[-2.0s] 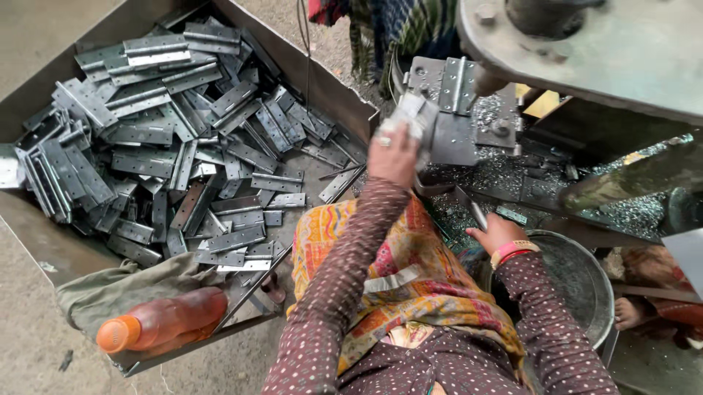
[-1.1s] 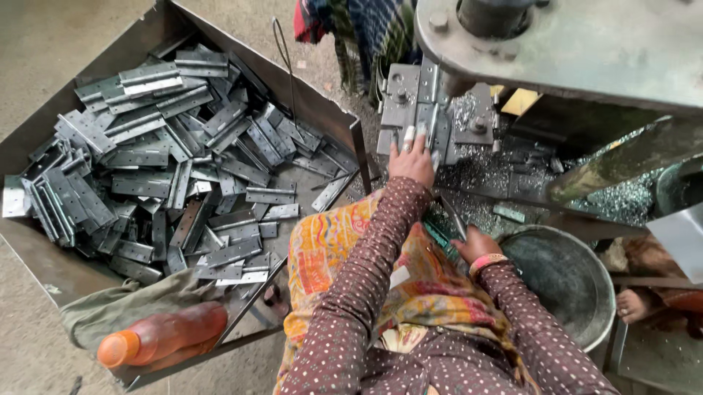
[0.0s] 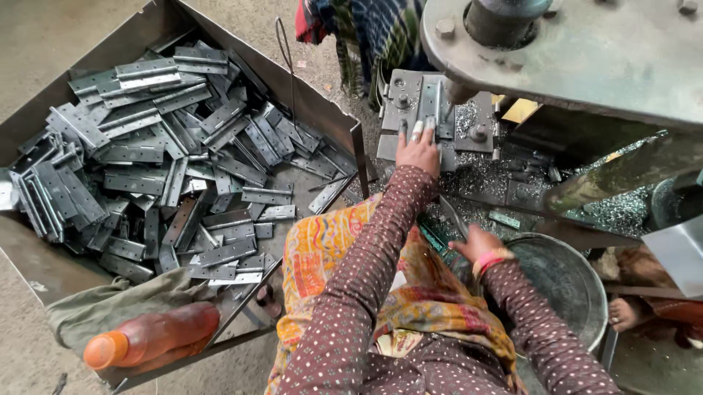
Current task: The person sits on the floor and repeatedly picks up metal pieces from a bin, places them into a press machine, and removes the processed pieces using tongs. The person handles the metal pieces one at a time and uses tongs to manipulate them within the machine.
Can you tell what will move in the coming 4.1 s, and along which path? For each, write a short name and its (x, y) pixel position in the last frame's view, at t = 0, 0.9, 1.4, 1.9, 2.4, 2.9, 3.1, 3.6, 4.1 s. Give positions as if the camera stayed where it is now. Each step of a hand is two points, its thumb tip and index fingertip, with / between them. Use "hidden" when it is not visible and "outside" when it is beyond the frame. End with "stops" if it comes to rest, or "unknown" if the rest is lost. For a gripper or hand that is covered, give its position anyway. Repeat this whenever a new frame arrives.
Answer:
metal press lever handle: (453, 216) (473, 217) (473, 217) (453, 211) (461, 208) (460, 212) (449, 232) (448, 235) (464, 213)
steel hinge: (436, 106) (451, 167) (423, 136) (436, 135) (435, 119) (440, 107) (434, 110) (435, 95) (435, 95)
left hand: (434, 156)/(430, 151) (441, 185)/(440, 175) (431, 155)/(427, 136) (434, 165)/(430, 158) (433, 148)/(427, 145) (436, 151)/(434, 147) (434, 155)/(434, 152) (433, 142)/(433, 140) (283, 151)/(260, 150)
right hand: (449, 239)/(469, 232) (482, 195)/(503, 188) (483, 196)/(503, 189) (455, 228)/(480, 217) (456, 234)/(474, 223) (458, 239)/(475, 234) (450, 249)/(466, 246) (454, 246)/(472, 241) (466, 237)/(489, 233)

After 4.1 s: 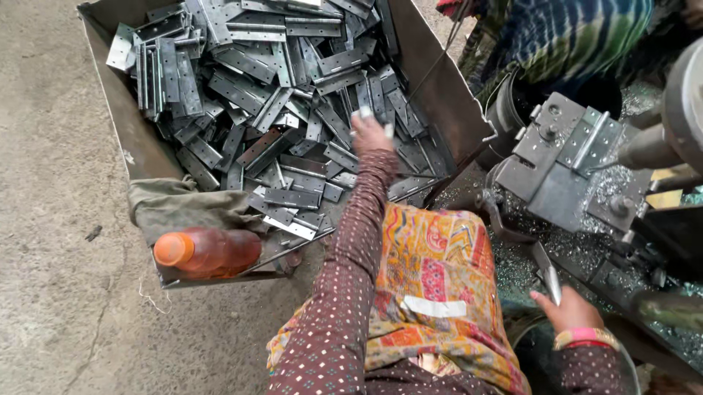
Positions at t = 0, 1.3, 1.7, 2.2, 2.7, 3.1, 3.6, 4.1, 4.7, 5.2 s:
metal press lever handle: (546, 271) (553, 274) (542, 273) (544, 268) (524, 272) (519, 275) (520, 276) (520, 280) (563, 284) (563, 284)
steel hinge: hidden (381, 151) (558, 200) (573, 205) (567, 190) (579, 176) (587, 157) (594, 149) (590, 231) (562, 186)
left hand: (390, 127)/(368, 115) (380, 163)/(380, 164) (548, 241)/(559, 233) (549, 241)/(542, 219) (540, 213)/(536, 202) (543, 205)/(538, 199) (549, 199)/(546, 192) (555, 185)/(549, 183) (561, 236)/(565, 229) (545, 213)/(535, 193)
right hand: (534, 294)/(557, 300) (534, 291)/(558, 295) (523, 287)/(546, 291) (525, 285)/(550, 289) (515, 290)/(535, 292) (505, 297)/(521, 302) (508, 290)/(523, 294) (507, 297)/(522, 301) (607, 278)/(623, 277) (590, 278)/(607, 279)

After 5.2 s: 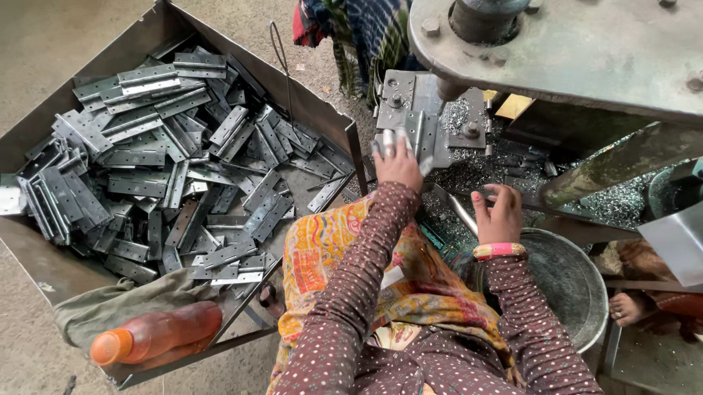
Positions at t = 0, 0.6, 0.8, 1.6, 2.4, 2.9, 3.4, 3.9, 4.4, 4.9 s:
metal press lever handle: (459, 211) (447, 218) (457, 204) (448, 216) (463, 208) (458, 210) (449, 210) (454, 211) (457, 202) (455, 209)
steel hinge: (420, 135) (427, 133) (427, 121) (427, 97) (427, 91) (427, 91) (427, 91) (427, 91) (427, 91) hidden
steel hinge: (269, 216) (269, 216) (269, 216) (269, 216) (269, 216) (265, 211) (400, 139) (424, 136) (427, 122) (430, 115)
left hand: (426, 162)/(413, 149) (420, 172)/(418, 168) (423, 157)/(422, 153) (426, 153)/(426, 150) (298, 168)/(290, 160) (274, 205)/(273, 203) (422, 177)/(416, 150) (426, 166)/(422, 157) (436, 151)/(424, 145) (427, 157)/(426, 153)
right hand: (473, 195)/(490, 191) (446, 244)/(463, 231) (453, 232)/(471, 221) (448, 242)/(466, 238) (462, 230)/(482, 224) (458, 230)/(477, 224) (447, 231)/(468, 225) (450, 234)/(470, 228) stops

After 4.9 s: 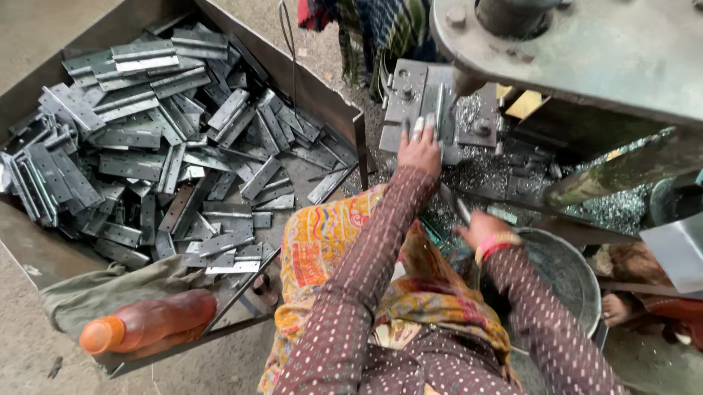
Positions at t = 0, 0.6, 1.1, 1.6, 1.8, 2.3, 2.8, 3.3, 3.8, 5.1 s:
steel hinge: (438, 110) (437, 90) (435, 105) (449, 138) (436, 129) (435, 138) (438, 130) (439, 129) (437, 117) (431, 85)
left hand: (433, 153)/(432, 149) (430, 138)/(429, 132) (432, 151)/(429, 146) (447, 156)/(442, 154) (435, 150)/(431, 134) (444, 177)/(429, 158) (439, 158)/(432, 150) (436, 163)/(430, 159) (436, 149)/(431, 143) (429, 139)/(429, 136)
right hand: (456, 232)/(475, 227) (453, 230)/(472, 226) (456, 212)/(475, 211) (475, 197)/(495, 192) (475, 197)/(493, 195) (472, 201)/(488, 198) (453, 228)/(475, 222) (452, 236)/(468, 229) (455, 235)/(472, 229) (453, 240)/(470, 235)

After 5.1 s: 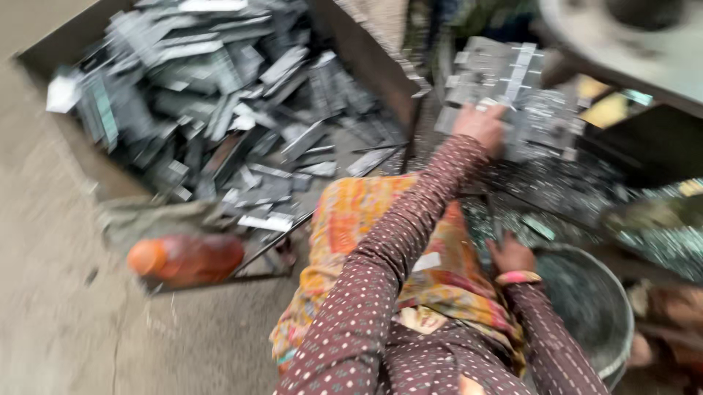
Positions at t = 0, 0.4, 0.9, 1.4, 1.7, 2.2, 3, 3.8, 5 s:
metal press lever handle: (494, 219) (508, 214) (510, 215) (507, 220) (508, 223) (506, 217) (496, 217) (484, 224) (491, 214)
steel hinge: (304, 140) (302, 130) (305, 128) (323, 136) (327, 136) (339, 126) (482, 112) (508, 128) (520, 95)
left hand: (498, 133)/(498, 130) (323, 135)/(318, 126) (309, 134)/(308, 128) (346, 143)/(325, 132) (346, 146)/(319, 133) (343, 129)/(339, 126) (470, 126)/(466, 99) (485, 168)/(479, 158) (492, 142)/(490, 141)
right hand: (486, 242)/(505, 241) (502, 237)/(523, 241) (504, 237)/(524, 241) (496, 240)/(518, 239) (500, 244)/(519, 244) (496, 238)/(517, 239) (489, 239)/(508, 239) (477, 249)/(493, 247) (483, 239)/(501, 239)

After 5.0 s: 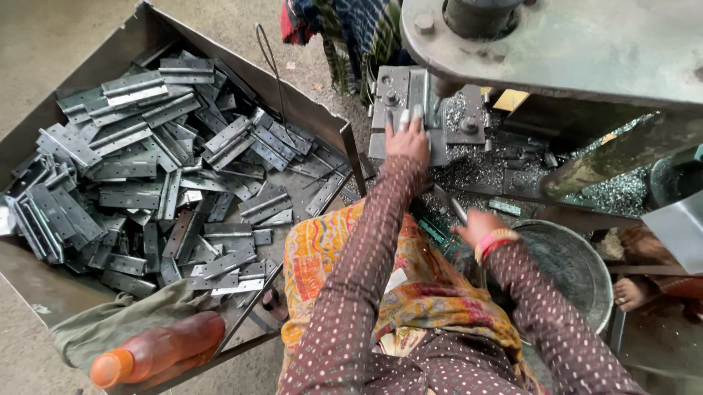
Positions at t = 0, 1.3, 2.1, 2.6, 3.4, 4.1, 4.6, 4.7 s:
steel hinge: (424, 99) (405, 132) (426, 128) (426, 113) (426, 88) (433, 81) stops
steel hinge: (265, 204) (265, 204) (265, 204) (265, 204) (265, 204) (242, 195) (248, 192) (242, 195)
left hand: (422, 144)/(421, 144) (423, 152)/(415, 132) (422, 158)/(417, 151) (422, 153)/(417, 146) (423, 136)/(421, 135) (268, 195)/(260, 180) (260, 206)/(260, 195) (261, 204)/(262, 196)
right hand: (454, 232)/(471, 225) (474, 194)/(494, 187) (450, 238)/(465, 220) (452, 239)/(467, 230) (454, 228)/(472, 218) (461, 228)/(482, 224) (461, 225)/(481, 222) (459, 225)/(477, 219)

